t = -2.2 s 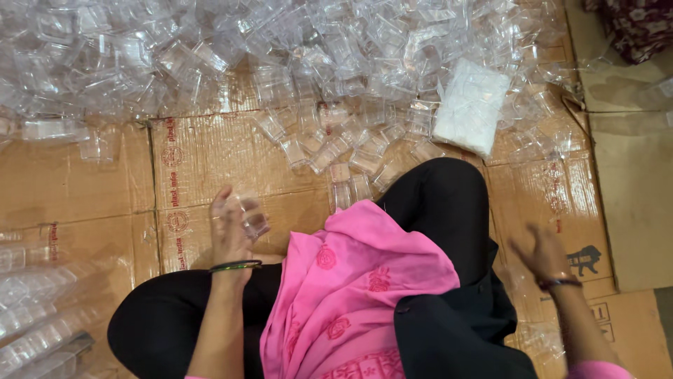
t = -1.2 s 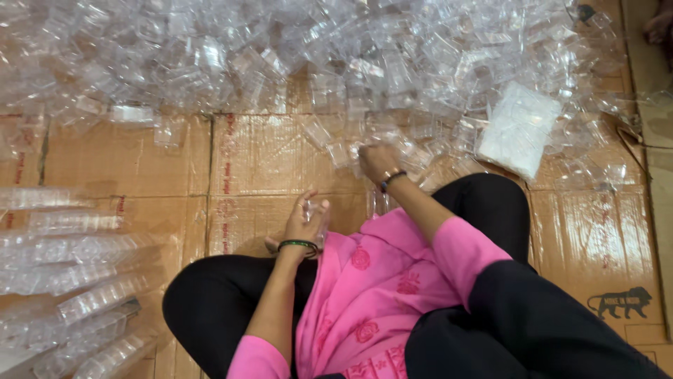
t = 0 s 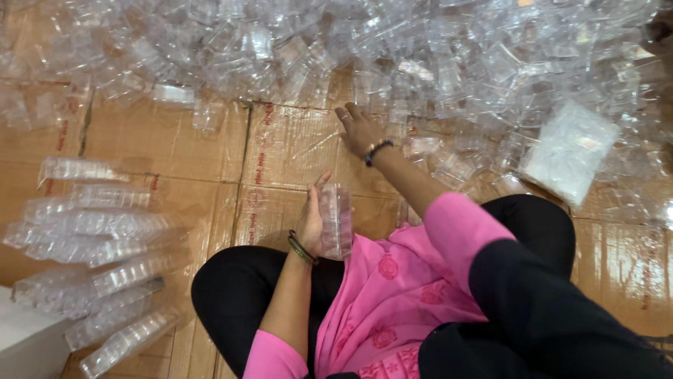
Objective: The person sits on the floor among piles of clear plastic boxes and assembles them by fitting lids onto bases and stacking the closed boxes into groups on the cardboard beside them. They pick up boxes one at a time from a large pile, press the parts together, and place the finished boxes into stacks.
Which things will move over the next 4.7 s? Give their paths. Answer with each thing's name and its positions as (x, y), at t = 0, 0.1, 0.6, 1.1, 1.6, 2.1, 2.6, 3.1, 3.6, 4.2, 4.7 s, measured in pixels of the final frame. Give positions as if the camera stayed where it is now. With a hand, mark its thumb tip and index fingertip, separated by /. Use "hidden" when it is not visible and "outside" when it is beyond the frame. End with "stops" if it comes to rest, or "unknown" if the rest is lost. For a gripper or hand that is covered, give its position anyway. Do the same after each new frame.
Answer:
stack of clear plastic boxes: (335, 221) (332, 222) (348, 228) (349, 228) (343, 238) (344, 232) (309, 233) (325, 227) (332, 236) (348, 245) (377, 263)
small clear plastic box: hidden hidden hidden hidden hidden hidden (370, 235) (385, 222) (558, 223) hidden hidden
left hand: (310, 188)/(329, 175) (303, 188)/(327, 175) (314, 189)/(328, 168) (282, 195)/(297, 163) (283, 199)/(311, 181) (314, 214)/(285, 188) (299, 212)/(253, 192) (299, 213)/(272, 189) (292, 221)/(299, 201) (313, 205)/(344, 210) (358, 226)/(367, 208)
right hand: (342, 132)/(342, 116) (343, 131)/(346, 123) (368, 187)/(361, 174) (353, 248)/(366, 206) (343, 263)/(358, 222) (359, 243)/(360, 212) (382, 236)/(368, 217) (401, 215)/(391, 200) (567, 227)/(578, 207) (410, 191)/(403, 181) (436, 198)/(440, 175)

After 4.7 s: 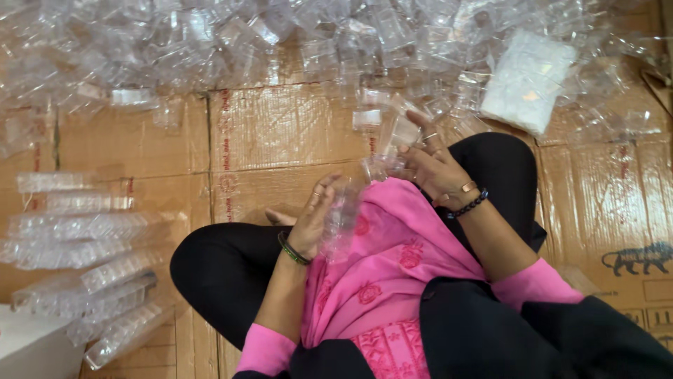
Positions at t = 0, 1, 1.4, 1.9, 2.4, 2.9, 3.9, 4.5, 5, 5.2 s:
stack of clear plastic boxes: (340, 219) hidden hidden hidden hidden hidden (138, 299) stops
stack of clear plastic boxes: hidden hidden hidden hidden hidden hidden (345, 151) (334, 200) (330, 192) (346, 189)
small clear plastic box: (366, 119) (366, 119) (366, 119) (351, 127) (578, 161) hidden hidden hidden hidden hidden
left hand: (330, 194)/(340, 176) (170, 251)/(158, 237) (192, 281)/(184, 275) (237, 222)/(223, 209) (357, 199)/(332, 163) (383, 170)/(373, 163) (341, 174)/(322, 158) (332, 196)/(320, 163) (317, 184)/(325, 164) (340, 190)/(339, 166)
right hand: (402, 152)/(403, 130) (366, 191)/(366, 171) (403, 136)/(411, 126) (373, 124)/(366, 131) (593, 163)/(595, 164) (436, 132)/(437, 119) (349, 149)/(358, 114) (364, 157)/(357, 129) (385, 117)/(375, 99) (358, 147)/(347, 138)

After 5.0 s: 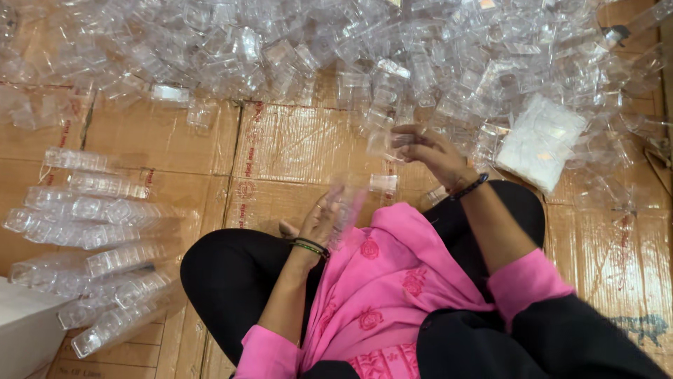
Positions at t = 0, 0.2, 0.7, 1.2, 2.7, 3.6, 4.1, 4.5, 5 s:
stack of clear plastic boxes: (345, 214) (364, 214) (363, 230) (356, 235) hidden (131, 330) stops
stack of clear plastic boxes: hidden hidden hidden hidden hidden (323, 202) (342, 211) (342, 209) (330, 215)
left hand: (331, 204)/(340, 186) (354, 213)/(354, 190) (332, 207)/(369, 213) (329, 213)/(365, 221) (188, 285)/(140, 303) (325, 189)/(316, 178) (353, 199)/(346, 175) (351, 207)/(333, 179) (311, 190)/(327, 176)
right hand: (406, 152)/(398, 134) (378, 176)/(367, 165) (369, 188)/(357, 177) (374, 191)/(355, 185) (391, 108)/(393, 77) (380, 143)/(382, 133) (353, 169)/(352, 161) (365, 180)/(361, 178) (385, 164)/(396, 149)

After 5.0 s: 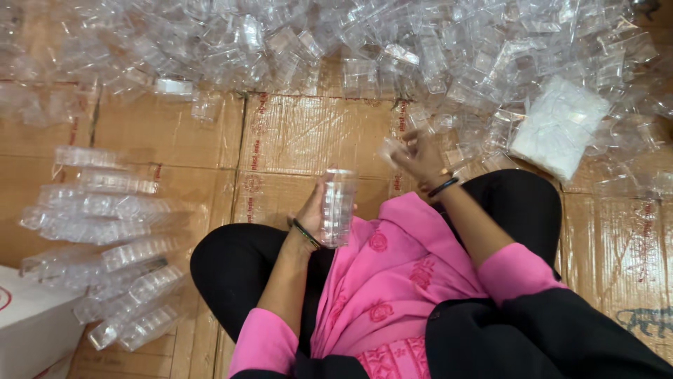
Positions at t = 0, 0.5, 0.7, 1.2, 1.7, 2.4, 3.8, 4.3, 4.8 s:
stack of clear plastic boxes: (338, 207) (351, 236) (324, 226) (273, 249) (198, 350) (144, 347) stops
stack of clear plastic boxes: hidden hidden hidden hidden hidden hidden (415, 187) (400, 212) (377, 217)
left hand: (319, 183)/(334, 167) (317, 201)/(342, 185) (287, 193)/(300, 168) (240, 210)/(286, 187) (200, 329)/(208, 312) (201, 323)/(199, 326) (383, 217)/(373, 173) (393, 241)/(381, 198) (361, 232)/(351, 214)
right hand: (393, 154)/(405, 138) (379, 161)/(355, 159) (341, 241)/(340, 208) (323, 281)/(323, 232) (402, 168)/(409, 152) (429, 131)/(424, 121) (431, 188)/(422, 169) (426, 200)/(417, 173) (404, 237)/(402, 175)

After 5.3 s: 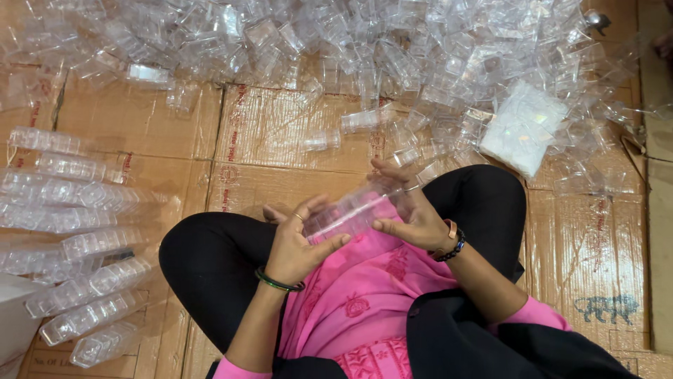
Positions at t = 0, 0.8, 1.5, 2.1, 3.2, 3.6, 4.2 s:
stack of clear plastic boxes: (352, 212) (346, 214) (238, 332) (134, 352) (120, 353) (113, 353) (113, 353)
stack of clear plastic boxes: hidden hidden hidden hidden (299, 165) (274, 150) (357, 197)
left hand: (346, 238)/(326, 197) (339, 239)/(317, 206) (281, 303)/(252, 287) (156, 319)/(122, 351) (311, 165)/(291, 165) (259, 140)/(275, 140) (335, 212)/(338, 186)
right hand: (375, 224)/(382, 171) (368, 231)/(381, 167) (278, 277)/(263, 252) (370, 126)/(390, 110) (360, 153)/(367, 119) (342, 160)/(351, 126) (370, 191)/(366, 166)

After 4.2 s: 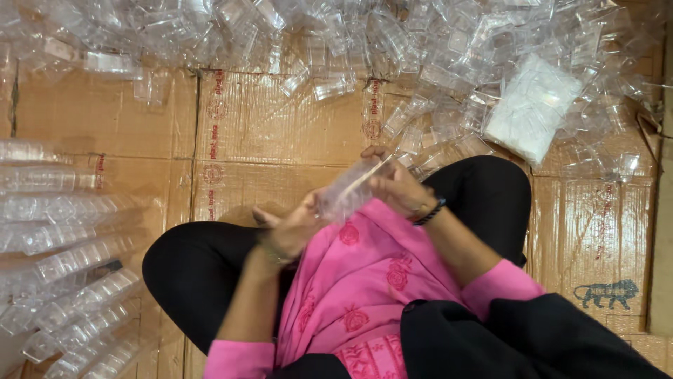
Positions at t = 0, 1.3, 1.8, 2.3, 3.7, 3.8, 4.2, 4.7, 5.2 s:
stack of clear plastic boxes: (350, 191) (337, 211) (311, 181) (199, 132) (292, 194) (299, 188) (336, 206) (298, 209) (324, 207)
left hand: (327, 211)/(330, 177) (323, 180)/(326, 146) (264, 168)/(272, 138) (189, 109)/(190, 84) (259, 163)/(291, 157) (265, 160)/(294, 154) (338, 192)/(329, 166) (268, 178)/(292, 161) (325, 192)/(318, 157)
right hand: (364, 185)/(360, 155) (367, 172)/(363, 163) (323, 221)/(340, 176) (339, 203)/(340, 170) (348, 60)/(357, 43) (352, 77)/(354, 69) (369, 179)/(363, 184) (346, 113)/(341, 105) (357, 161)/(348, 164)

